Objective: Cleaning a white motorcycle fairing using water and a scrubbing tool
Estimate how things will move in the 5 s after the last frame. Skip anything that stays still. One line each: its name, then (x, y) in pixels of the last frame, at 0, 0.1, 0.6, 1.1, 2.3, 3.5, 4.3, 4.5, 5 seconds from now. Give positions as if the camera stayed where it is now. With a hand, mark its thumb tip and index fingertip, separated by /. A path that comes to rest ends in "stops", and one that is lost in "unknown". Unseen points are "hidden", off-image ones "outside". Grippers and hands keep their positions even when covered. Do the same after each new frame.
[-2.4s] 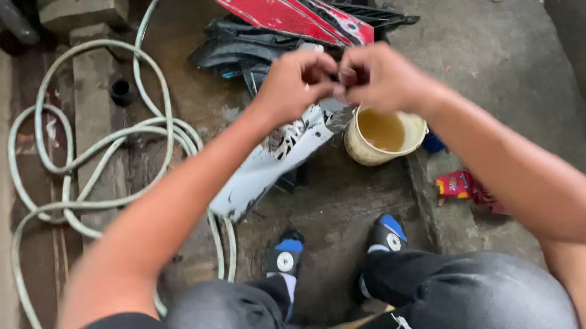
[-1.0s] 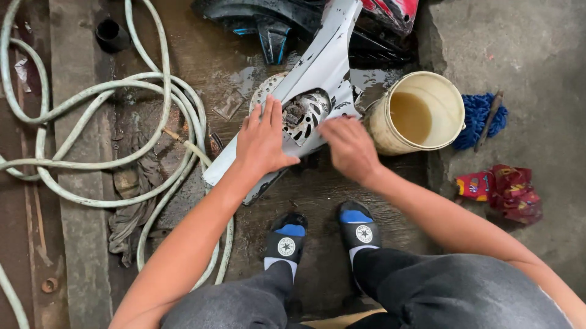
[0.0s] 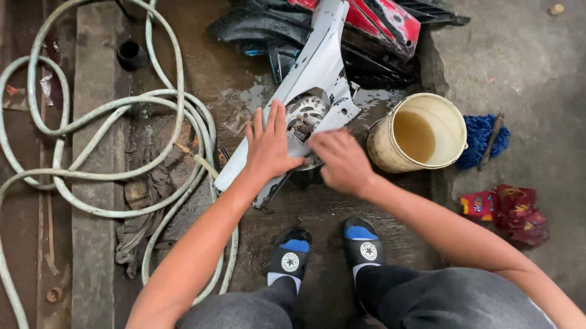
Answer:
small reddish-brown scrubbing tool: hidden (307, 148) (316, 135) hidden (309, 145) (359, 109) (351, 111) (341, 119) (324, 126)
right hand: (326, 159)/(309, 140) (324, 165)/(305, 145) (336, 143)/(317, 132) (350, 126)/(331, 113) (334, 151)/(310, 142) (367, 127)/(361, 105) (365, 130)/(353, 110) (358, 133)/(341, 117) (340, 136)/(323, 124)

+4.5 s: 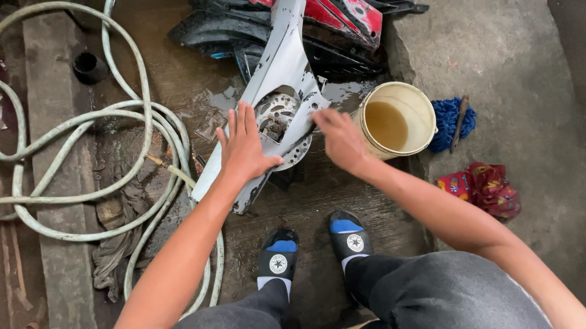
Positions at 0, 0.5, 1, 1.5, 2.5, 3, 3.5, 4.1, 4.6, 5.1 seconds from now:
small reddish-brown scrubbing tool: (312, 117) (296, 126) (282, 143) (281, 148) (287, 151) (281, 152) (278, 148) (290, 130) stops
right hand: (330, 130)/(311, 116) (312, 134)/(294, 124) (303, 147)/(282, 140) (303, 151)/(282, 146) (304, 156)/(286, 147) (298, 155)/(280, 148) (296, 152)/(279, 148) (310, 135)/(289, 128) stops

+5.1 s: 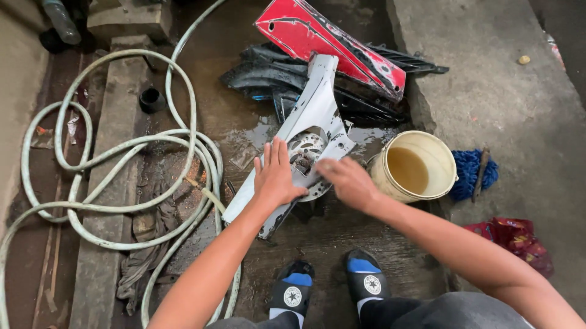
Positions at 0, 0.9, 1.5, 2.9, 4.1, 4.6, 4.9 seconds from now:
small reddish-brown scrubbing tool: (318, 168) (320, 160) (315, 164) (309, 176) (331, 165) (337, 165) (319, 178)
right hand: (335, 176)/(316, 167) (334, 170)/(317, 158) (333, 170)/(311, 162) (329, 181)/(309, 175) (347, 173)/(330, 162) (351, 174)/(335, 162) (336, 183)/(315, 175)

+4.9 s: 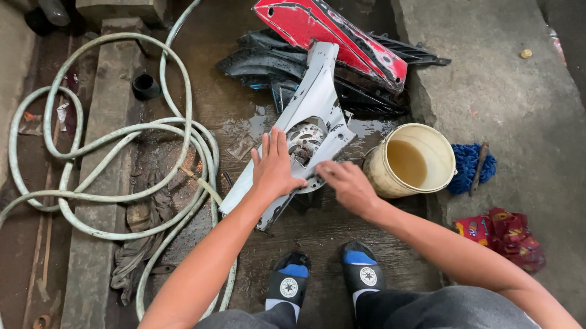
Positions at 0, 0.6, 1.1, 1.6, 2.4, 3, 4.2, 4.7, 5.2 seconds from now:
small reddish-brown scrubbing tool: (320, 170) (311, 177) (309, 167) (316, 159) (341, 141) (326, 163) (313, 166) (320, 155) (317, 161)
right hand: (336, 176)/(315, 167) (333, 180)/(311, 175) (333, 175)/(311, 168) (335, 169)/(314, 159) (354, 153)/(340, 140) (339, 171)/(323, 161) (335, 170)/(316, 161) (339, 161)/(320, 155) (336, 169)/(316, 160)

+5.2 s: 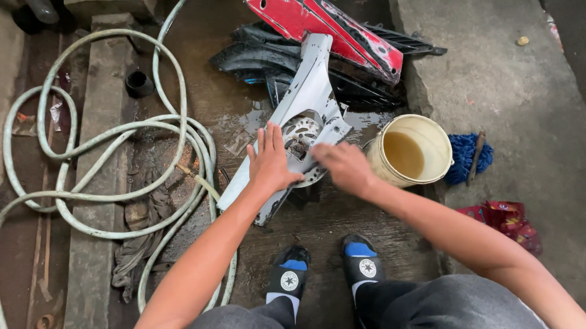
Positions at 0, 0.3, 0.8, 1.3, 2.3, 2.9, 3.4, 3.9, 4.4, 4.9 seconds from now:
small reddish-brown scrubbing tool: (313, 154) (326, 147) (332, 145) (332, 148) (324, 162) (329, 136) (327, 125) (330, 125) (335, 123) (330, 133)
right hand: (332, 161)/(312, 152) (340, 157)/(323, 145) (344, 156)/(329, 143) (341, 160)/(331, 146) (334, 170)/(318, 161) (349, 151)/(325, 138) (349, 137)/(327, 123) (348, 137)/(328, 122) (350, 140)/(332, 121) (348, 147)/(328, 131)

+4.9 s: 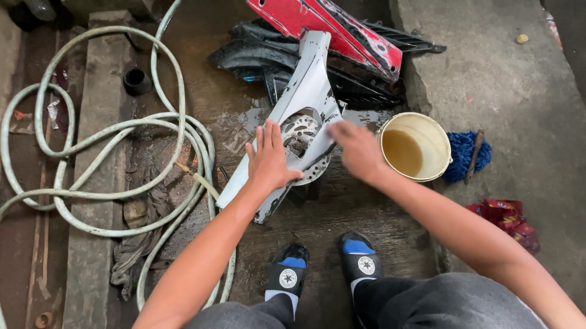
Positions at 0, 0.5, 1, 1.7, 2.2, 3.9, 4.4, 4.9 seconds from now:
small reddish-brown scrubbing tool: (331, 130) (337, 135) (343, 130) (314, 156) (308, 155) (361, 153) (313, 141) (305, 138)
left hand: (300, 176)/(275, 125) (300, 176)/(274, 124) (300, 175)/(275, 124) (299, 173)/(274, 123) (298, 174)/(274, 123) (369, 142)/(368, 150) (322, 128)/(320, 132) (310, 126)/(313, 126)
right hand: (348, 144)/(328, 127) (350, 147)/(333, 133) (353, 145)/(341, 128) (331, 164)/(309, 155) (322, 164)/(304, 155) (391, 141)/(383, 140) (371, 148)/(364, 156) (322, 121)/(318, 124)

